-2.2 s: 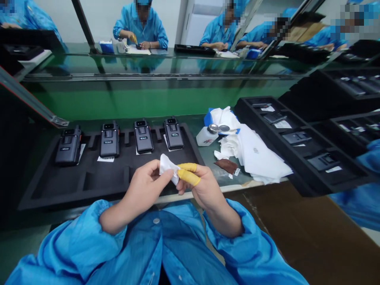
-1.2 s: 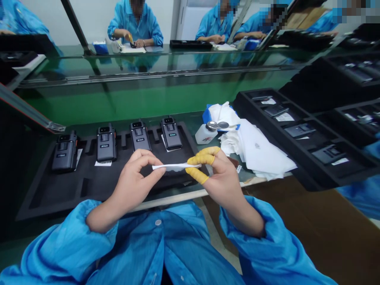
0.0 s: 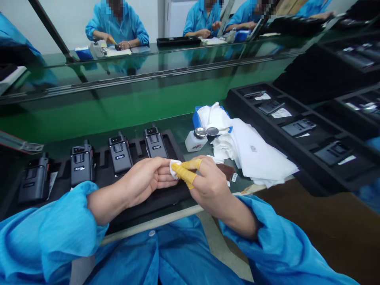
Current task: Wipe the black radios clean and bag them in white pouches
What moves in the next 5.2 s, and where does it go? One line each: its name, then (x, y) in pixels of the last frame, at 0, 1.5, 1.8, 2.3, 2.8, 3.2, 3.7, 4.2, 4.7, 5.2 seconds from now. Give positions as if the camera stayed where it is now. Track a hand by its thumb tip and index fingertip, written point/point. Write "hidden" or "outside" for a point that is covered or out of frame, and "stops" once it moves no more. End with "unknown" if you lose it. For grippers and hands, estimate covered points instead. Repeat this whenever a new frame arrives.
small white wiping cloth: (175, 168) (154, 161) (164, 153) (162, 150) (160, 149) (161, 147) (162, 147) (178, 143) (199, 134) (206, 128)
black handheld radio: (156, 144) (156, 170) (156, 167) (156, 168) (156, 167) (156, 167) (155, 167) (155, 167) (155, 147) (147, 144)
left hand: (169, 160)/(179, 162) (159, 181)/(159, 155) (158, 177)/(159, 153) (157, 177)/(160, 156) (158, 177)/(161, 153) (158, 176)/(161, 152) (157, 177)/(161, 152) (159, 176)/(160, 153) (165, 133)/(145, 110) (136, 143)/(118, 124)
right hand: (188, 169)/(175, 167) (173, 166)/(151, 171) (180, 157)/(161, 160) (178, 152)/(163, 155) (173, 150)/(163, 156) (176, 148)/(168, 155) (177, 148)/(164, 153) (197, 142)/(183, 145) (209, 135)/(203, 139) (215, 131)/(205, 131)

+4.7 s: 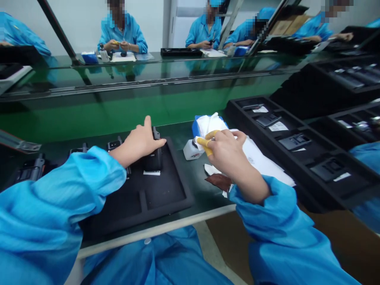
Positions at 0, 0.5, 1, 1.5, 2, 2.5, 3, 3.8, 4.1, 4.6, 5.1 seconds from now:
small white wiping cloth: (198, 143) (204, 139) (144, 153) (104, 183) (97, 187) (94, 187) (109, 170) (89, 190) (135, 176) (150, 189) (149, 189)
black handheld radio: (115, 146) (120, 164) (113, 175) (107, 193) (100, 197) (98, 198) (99, 193) (96, 198) (93, 179) (117, 162) (113, 162)
black handheld radio: (78, 150) (78, 150) (78, 150) (78, 150) (78, 150) (78, 150) (78, 150) (78, 150) (78, 150) (78, 150) (73, 172)
left hand: (165, 140)/(146, 117) (135, 149)/(118, 129) (116, 186)/(115, 156) (111, 201)/(109, 174) (109, 203)/(106, 175) (105, 205)/(103, 179) (107, 203)/(104, 176) (108, 205)/(106, 177) (110, 184)/(103, 160) (123, 147)/(110, 142) (89, 166)/(71, 148)
right hand: (207, 145)/(201, 148) (214, 142)/(203, 142) (158, 155)/(142, 153) (122, 184)/(107, 189) (113, 186)/(94, 193) (115, 182)/(98, 187) (122, 172)/(114, 175) (111, 186)/(98, 189) (153, 178)/(140, 181) (165, 193)/(154, 195) (163, 190)/(151, 190)

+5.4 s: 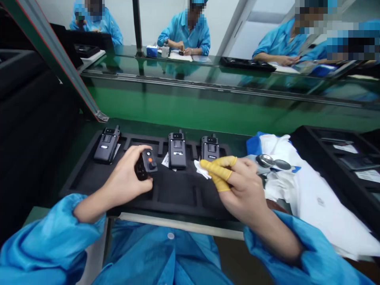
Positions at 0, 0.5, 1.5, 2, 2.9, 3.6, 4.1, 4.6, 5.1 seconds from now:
small white wiping cloth: (202, 168) (146, 169) (140, 169) (188, 178) (198, 182) (115, 162) (112, 157) (115, 157) (102, 163)
black handheld radio: (146, 162) (142, 179) (142, 181) (143, 171) (141, 146) stops
black handheld radio: (107, 145) (107, 145) (107, 145) (107, 145) (109, 145) (104, 167) (104, 166) (103, 168) (105, 172)
left hand: (148, 174)/(150, 149) (147, 188)/(152, 163) (145, 190)/(150, 165) (147, 179)/(149, 157) (123, 141)/(109, 127) (111, 175)/(112, 154) (110, 174)/(110, 154) (109, 175)/(108, 155) (112, 175)/(109, 156)
right hand: (214, 171)/(199, 167) (165, 173)/(146, 176) (159, 174)/(148, 177) (206, 183)/(196, 188) (209, 191)/(198, 192) (131, 159)/(115, 160) (121, 158)/(120, 164) (120, 159)/(125, 167) (111, 169)/(113, 177)

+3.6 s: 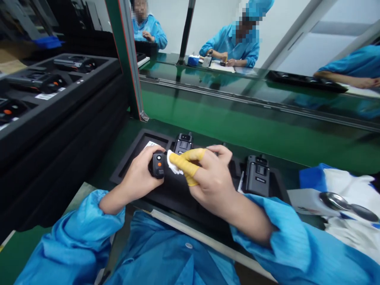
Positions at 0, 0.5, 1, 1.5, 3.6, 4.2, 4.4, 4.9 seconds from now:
small white wiping cloth: (173, 162) (167, 157) (168, 157) (158, 160) outside (345, 192) (279, 165) (267, 161)
black handheld radio: (158, 164) (157, 163) (155, 164) (156, 168) hidden (157, 145) stops
left hand: (158, 172)/(165, 153) (158, 171)/(164, 153) (156, 172)/(161, 153) (160, 173)/(162, 155) (194, 151)/(201, 133) (265, 240)/(269, 204) (266, 240)/(270, 205) (268, 234)/(269, 204)
right hand: (189, 164)/(173, 161) (179, 160)/(172, 165) (177, 160)/(174, 169) (169, 168)/(164, 175) outside (365, 203)/(340, 200) (299, 173)/(282, 172) (280, 169)/(269, 175)

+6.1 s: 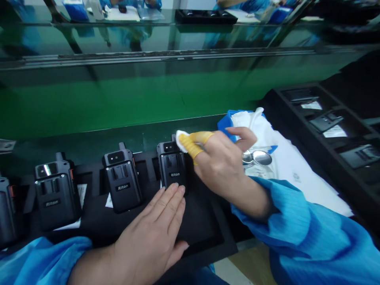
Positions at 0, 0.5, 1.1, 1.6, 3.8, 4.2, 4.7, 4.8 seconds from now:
small white wiping cloth: (180, 140) (177, 145) (170, 141) (169, 142) (236, 153) (177, 172) (186, 172) (203, 166)
right hand: (195, 148)/(188, 154) (187, 150)/(182, 161) (180, 147)/(177, 158) (180, 145)/(175, 157) (242, 167)/(232, 173) (191, 183)/(187, 191) (199, 181)/(196, 194) (224, 176)/(216, 183)

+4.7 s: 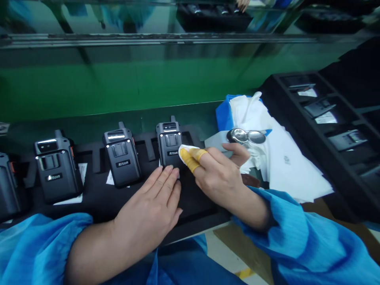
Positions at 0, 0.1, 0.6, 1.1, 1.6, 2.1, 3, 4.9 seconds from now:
small white wiping cloth: (185, 152) (201, 145) (234, 137) (116, 135) (115, 134) (109, 138) (128, 132) (235, 136)
left hand: (183, 205)/(180, 181) (183, 204)/(180, 182) (165, 216)/(165, 186) (138, 218)/(134, 186) (135, 213)/(134, 187) stops
right hand: (197, 159)/(193, 172) (220, 152)/(213, 160) (257, 144)/(247, 151) (125, 137)/(127, 143) (121, 137)/(128, 144) (116, 145)/(120, 148) (135, 135)/(139, 143) (255, 143)/(241, 146)

